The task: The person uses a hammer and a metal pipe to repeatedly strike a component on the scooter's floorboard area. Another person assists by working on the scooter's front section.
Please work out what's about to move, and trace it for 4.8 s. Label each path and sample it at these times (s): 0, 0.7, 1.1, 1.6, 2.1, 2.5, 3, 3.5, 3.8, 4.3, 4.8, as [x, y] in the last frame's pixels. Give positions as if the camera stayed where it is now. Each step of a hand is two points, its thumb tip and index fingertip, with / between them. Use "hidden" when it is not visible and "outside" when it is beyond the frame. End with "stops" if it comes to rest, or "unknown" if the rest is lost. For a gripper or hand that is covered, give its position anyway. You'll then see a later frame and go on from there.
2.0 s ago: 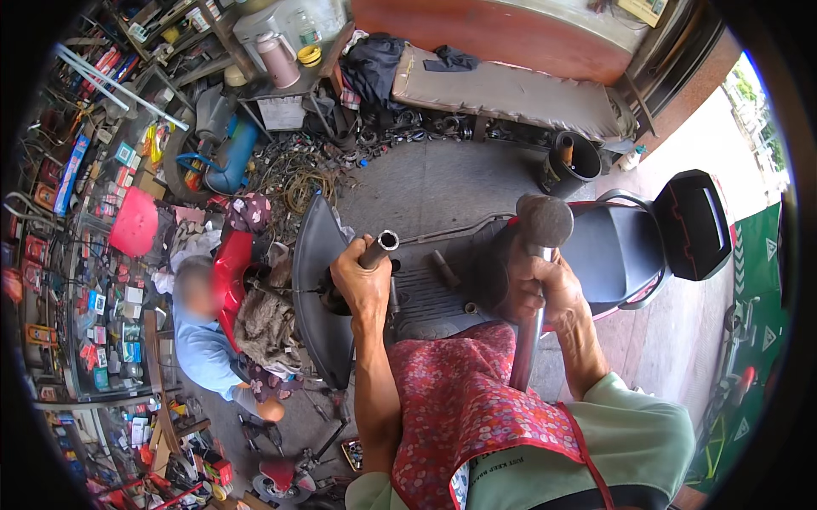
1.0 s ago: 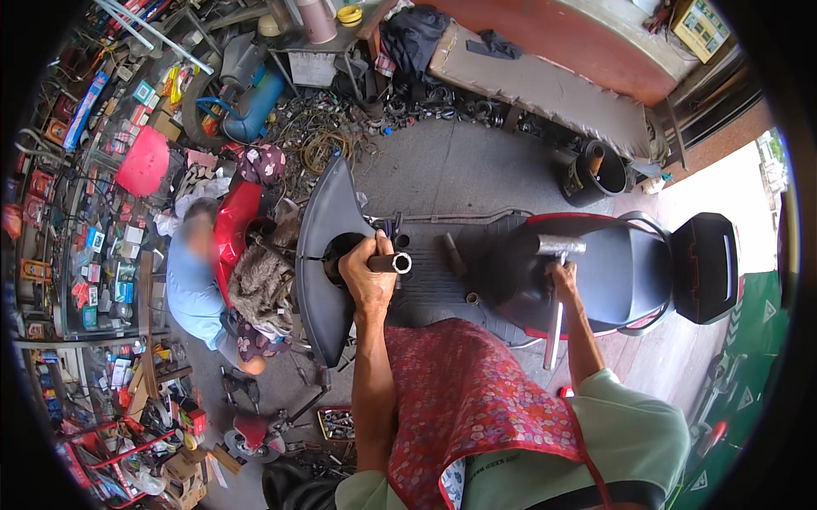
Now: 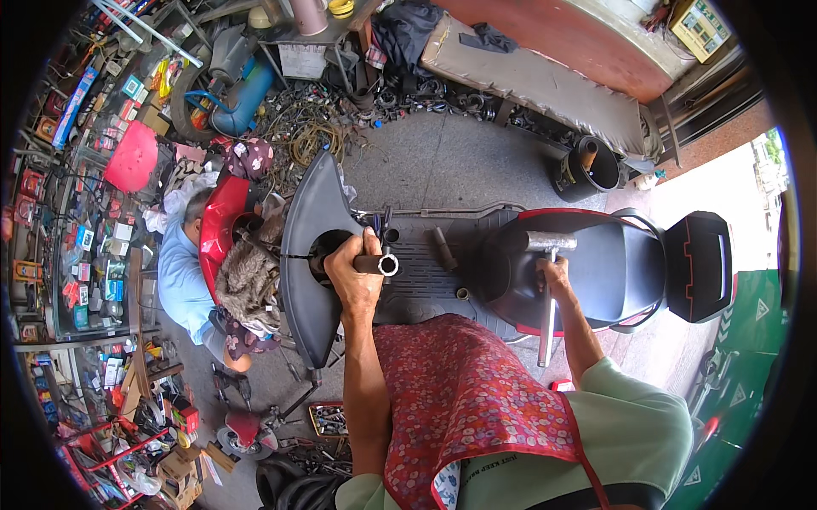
metal hammer with steel handle: [551, 241] [552, 242] [551, 242] [551, 241] [552, 241] [551, 241] [552, 243] [552, 239] [552, 240] [542, 244] [423, 245]
long hollow metal pipe: [375, 265] [372, 240] [377, 243] [372, 244] [388, 239] [384, 243] [362, 252] [395, 249] [376, 255] [368, 249] [362, 249]
left hand: [370, 229]/[360, 261] [367, 207]/[357, 246] [373, 208]/[364, 244] [369, 211]/[362, 245] [382, 210]/[372, 243] [378, 213]/[369, 245] [362, 219]/[355, 250] [387, 231]/[375, 249] [371, 238]/[361, 256] [366, 233]/[354, 252] [369, 237]/[352, 255]
right hand: [538, 262]/[541, 267] [539, 263]/[542, 268] [539, 263]/[543, 268] [539, 263]/[543, 268] [540, 262]/[542, 268] [540, 262]/[542, 266] [539, 262]/[542, 267] [540, 260]/[542, 266] [539, 261]/[541, 266] [529, 266]/[534, 271] [430, 297]/[426, 266]

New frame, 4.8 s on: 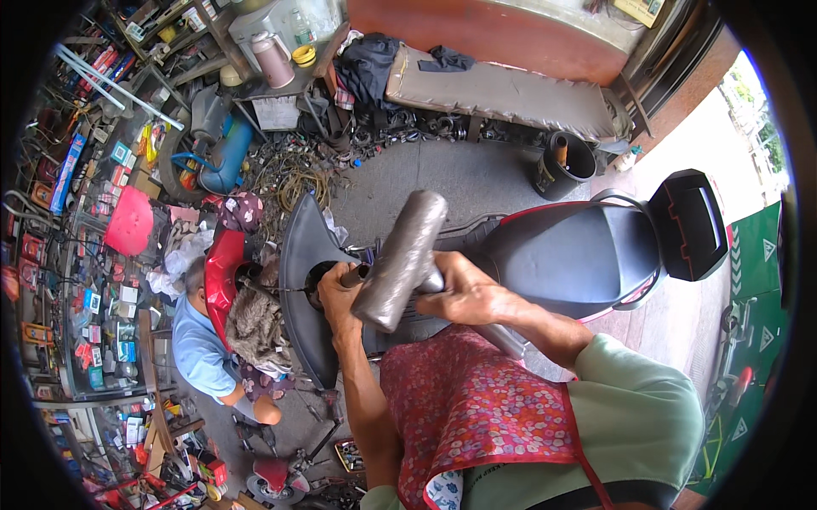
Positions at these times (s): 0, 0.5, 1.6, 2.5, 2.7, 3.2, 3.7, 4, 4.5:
metal hammer with steel handle: [402, 260] [461, 219] [520, 203] [534, 241] stops
long hollow metal pipe: [354, 277] [357, 269] [369, 276] [365, 283] [366, 282] [370, 279] [375, 273] stops
left hand: [358, 264]/[345, 284] [354, 252]/[352, 276] [366, 251]/[360, 281] [362, 251]/[351, 288] [364, 252]/[353, 287] [366, 252]/[361, 282] stops
right hand: [416, 304]/[409, 279] [453, 277]/[448, 249] [514, 240]/[523, 245] [531, 262]/[533, 267] [532, 264]/[536, 265] stops

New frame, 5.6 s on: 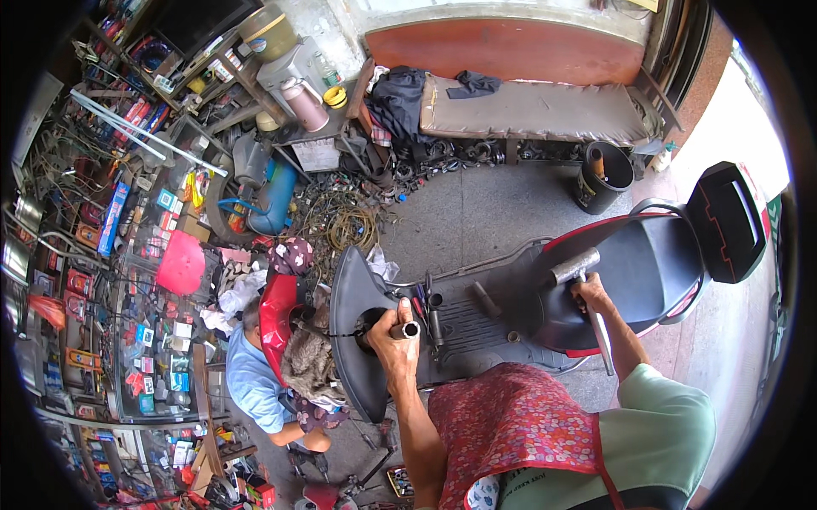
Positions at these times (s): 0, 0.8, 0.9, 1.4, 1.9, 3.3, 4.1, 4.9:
metal hammer with steel handle: [576, 265] [577, 266] [576, 265] [578, 265] [577, 265] [580, 267] [578, 267] [519, 285]
long hollow metal pipe: [405, 330] [411, 329] [412, 327] [412, 330] [424, 323] [403, 324] [400, 320] [402, 310]
left hand: [406, 301]/[398, 332] [407, 301]/[400, 331] [406, 300]/[401, 329] [405, 299]/[399, 331] [419, 290]/[411, 322] [401, 295]/[395, 328] [399, 301]/[393, 322] [401, 307]/[399, 314]
right hand: [573, 289]/[576, 290] [575, 289]/[578, 290] [575, 288]/[578, 290] [577, 290]/[581, 291] [575, 289]/[578, 292] [577, 290]/[580, 292] [577, 288]/[580, 291] [525, 319]/[531, 317]

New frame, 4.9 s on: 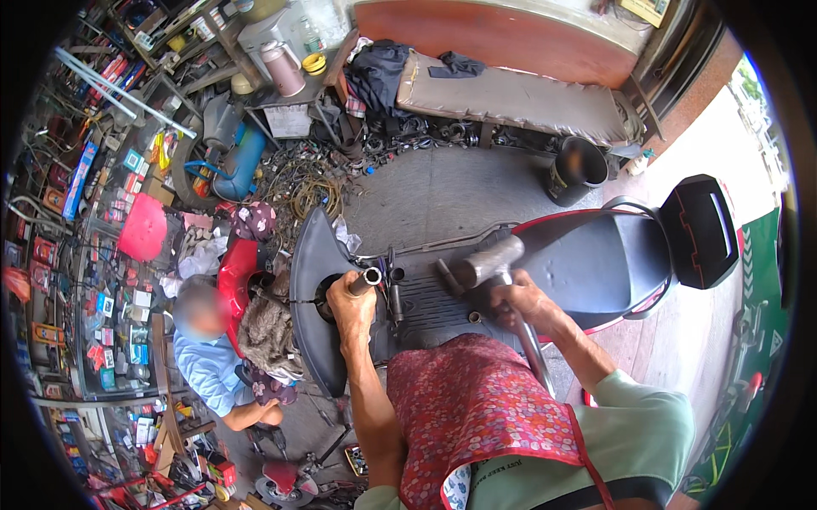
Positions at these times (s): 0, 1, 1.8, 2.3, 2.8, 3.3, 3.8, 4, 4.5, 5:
metal hammer with steel handle: [489, 261] [413, 258] [514, 239] [487, 247] [580, 234] [685, 244] [598, 231] [600, 236] [588, 235] [672, 180]
long hollow metal pipe: [365, 280] [376, 273] [367, 277] [364, 278] [369, 278] [371, 281] [362, 289] [353, 297] [353, 290] [366, 273]
left hand: [364, 277]/[362, 285] [372, 271]/[368, 269] [364, 268]/[359, 286] [363, 269]/[357, 288] [367, 269]/[361, 288] [367, 277]/[361, 288] [362, 274]/[354, 294] [355, 277]/[349, 299] [356, 275]/[350, 296] [364, 273]/[360, 282]
right hand: [493, 297]/[499, 296] [427, 305]/[432, 297] [495, 295]/[498, 283] [481, 296]/[488, 295] [544, 261]/[542, 234] [645, 228]/[642, 224] [578, 222]/[589, 214] [574, 229]/[583, 227] [553, 238]/[554, 239] [660, 226]/[625, 231]

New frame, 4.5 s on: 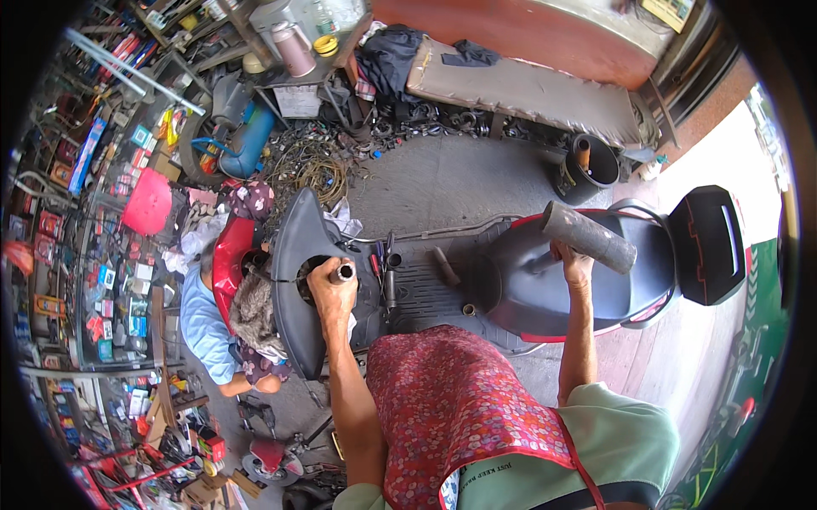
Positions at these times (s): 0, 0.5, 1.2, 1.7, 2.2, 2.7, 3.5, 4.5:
metal hammer with steel handle: [588, 237] [679, 185] [505, 285] [491, 317] [489, 320] [486, 320] [396, 269] [384, 236]
long hollow metal pipe: [341, 274] [355, 257] [361, 253] [351, 262] [367, 249] [364, 256] [357, 266] [356, 262]
left hand: [345, 259]/[337, 280] [353, 257]/[348, 266] [352, 252]/[351, 264] [345, 248]/[343, 272] [356, 239]/[355, 258] [354, 248]/[351, 266] [349, 253]/[349, 270] [355, 255]/[350, 265]
right hand: [552, 237]/[553, 238] [661, 235]/[622, 237] [490, 316]/[498, 317] [492, 351]/[495, 351] [493, 355]/[498, 357] [490, 356]/[492, 363] [412, 310]/[413, 282] [408, 285]/[406, 255]

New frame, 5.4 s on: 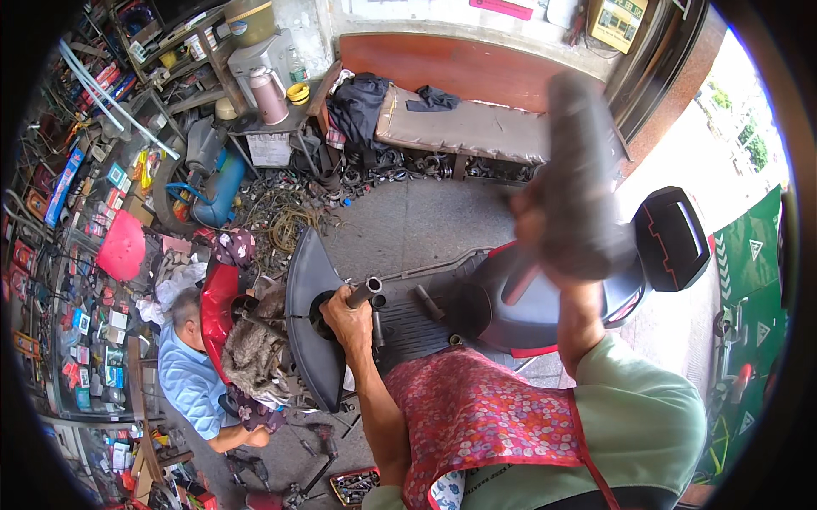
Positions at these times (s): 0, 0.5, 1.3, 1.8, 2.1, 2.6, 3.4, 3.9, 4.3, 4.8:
metal hammer with steel handle: [581, 178] [473, 200] [498, 267] [489, 278] [489, 276] [496, 268] [460, 258] [489, 268] stops
long hollow metal pipe: [364, 292] [349, 294] [354, 298] [355, 282] [382, 283] [366, 297] [298, 300] [329, 308] [349, 269] [352, 292]
left hand: [351, 291]/[347, 300] [348, 290]/[342, 301] [348, 287]/[343, 308] [353, 281]/[347, 295] [373, 284]/[367, 293] [361, 285]/[355, 305] [312, 290]/[307, 298] [339, 294]/[334, 302] [346, 273]/[343, 288] [349, 288]/[347, 300]
right hand: [500, 227]/[501, 197] [462, 252]/[460, 228] [477, 312]/[482, 308] [473, 325]/[474, 312] [474, 320]/[472, 306] [484, 309]/[482, 301] [459, 300]/[453, 291] [486, 302]/[482, 289] [481, 308]/[478, 299] [483, 307]/[482, 298]

